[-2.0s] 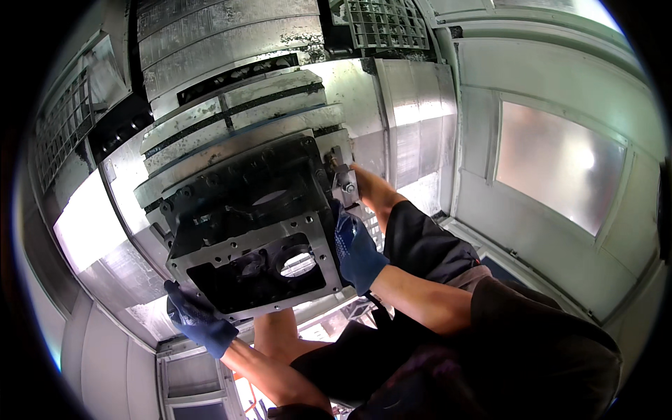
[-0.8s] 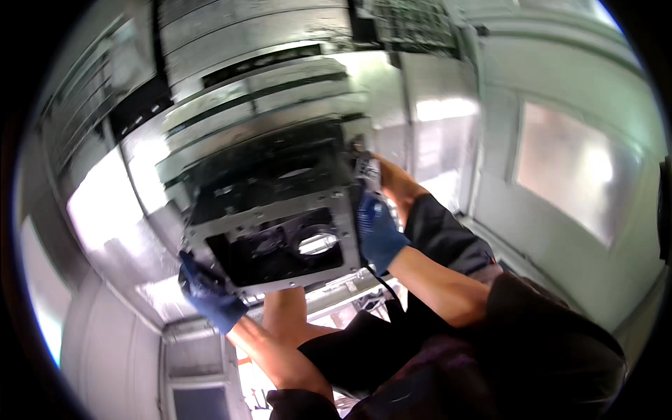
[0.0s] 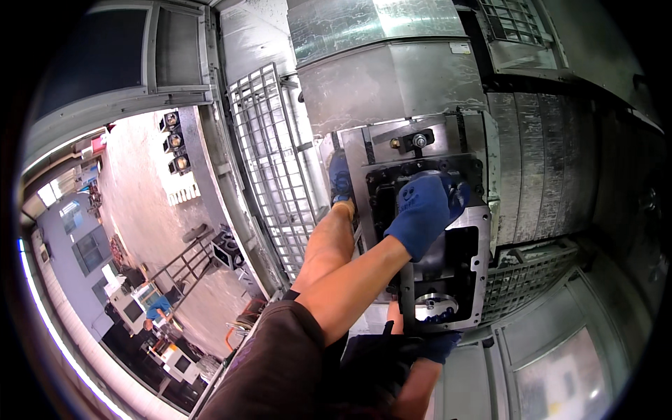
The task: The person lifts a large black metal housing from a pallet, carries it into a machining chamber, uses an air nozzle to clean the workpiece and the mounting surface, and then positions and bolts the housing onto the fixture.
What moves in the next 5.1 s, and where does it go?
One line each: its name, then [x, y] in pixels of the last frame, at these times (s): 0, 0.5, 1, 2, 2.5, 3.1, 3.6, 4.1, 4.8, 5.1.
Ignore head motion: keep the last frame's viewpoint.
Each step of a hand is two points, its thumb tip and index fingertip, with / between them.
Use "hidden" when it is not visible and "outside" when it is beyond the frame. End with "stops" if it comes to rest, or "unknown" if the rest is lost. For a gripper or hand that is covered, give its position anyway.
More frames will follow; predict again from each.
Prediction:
left hand: [462, 189]/[448, 194] [457, 188]/[446, 191] [461, 185]/[448, 191] [453, 169]/[437, 180] [448, 175]/[436, 187] [440, 180]/[426, 184] [445, 182]/[432, 182] [443, 172]/[427, 180] [438, 166]/[420, 173] [428, 165]/[410, 168]
right hand: [443, 317]/[450, 307] [427, 316]/[445, 310] [441, 313]/[447, 307] [458, 301]/[449, 289] [463, 304]/[452, 294] [445, 305]/[443, 295] [458, 306]/[452, 291] [456, 306]/[448, 297] [426, 305]/[426, 293] [438, 304]/[435, 291]

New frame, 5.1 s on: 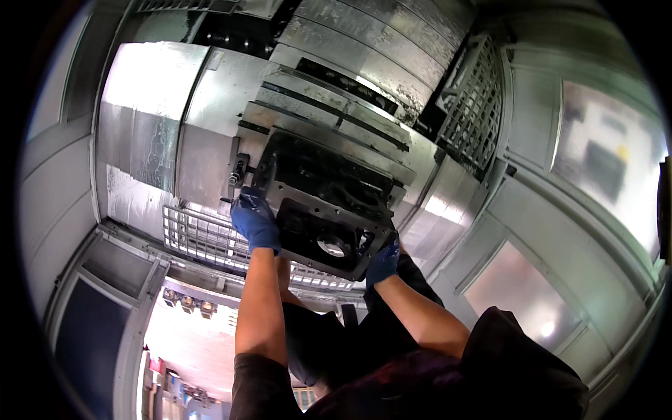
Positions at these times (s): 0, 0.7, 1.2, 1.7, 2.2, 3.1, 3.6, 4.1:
left hand: [250, 188]/[252, 196] [240, 191]/[241, 188] [239, 186]/[241, 199] [234, 206]/[240, 206] [244, 190]/[245, 183] [242, 183]/[247, 190] [244, 181]/[246, 204] [249, 186]/[253, 195]
right hand: [387, 226]/[374, 222] [364, 243]/[365, 233] [374, 243]/[371, 236] [377, 255]/[374, 245] [378, 238]/[375, 227] [373, 235]/[370, 224] [372, 235]/[369, 226] [390, 239]/[382, 232]

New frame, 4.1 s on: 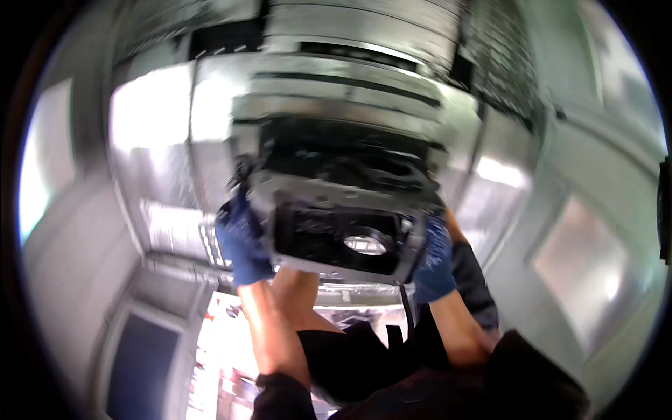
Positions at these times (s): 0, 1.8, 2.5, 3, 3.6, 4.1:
large black metal housing: [342, 205] [340, 198] [336, 210] [329, 214] [337, 204] [335, 204]
left hand: [241, 194]/[251, 203] [250, 170]/[262, 181] [253, 178]/[266, 194] [256, 177]/[267, 190] [255, 173]/[264, 181] [249, 182]/[256, 184]
right hand: [434, 223]/[422, 216] [436, 218]/[458, 174] [426, 229]/[461, 186] [396, 249]/[442, 190] [450, 187]/[419, 184] [419, 211]/[424, 188]

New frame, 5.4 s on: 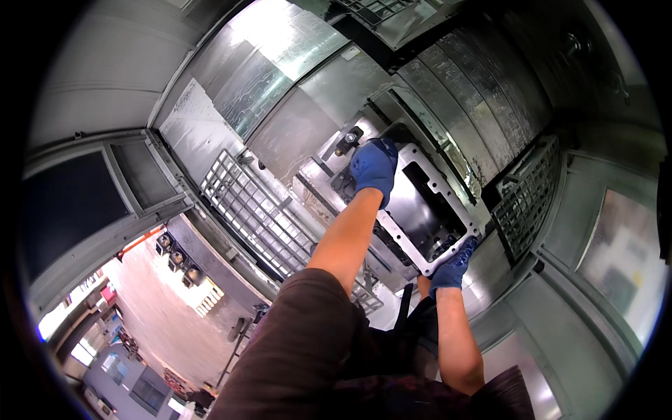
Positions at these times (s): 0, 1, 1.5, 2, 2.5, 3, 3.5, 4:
left hand: [389, 138]/[381, 151] [382, 137]/[373, 149] [383, 137]/[373, 145] [367, 132]/[358, 140] [386, 140]/[377, 139] [355, 146]/[360, 125] [376, 174]/[381, 145] [376, 154]/[370, 132]
right hand: [472, 239]/[461, 229] [456, 244]/[447, 237] [444, 245]/[444, 237] [444, 238]/[443, 233] [457, 230]/[460, 232] [438, 218]/[456, 225] [439, 228]/[463, 233] [447, 223]/[463, 224]

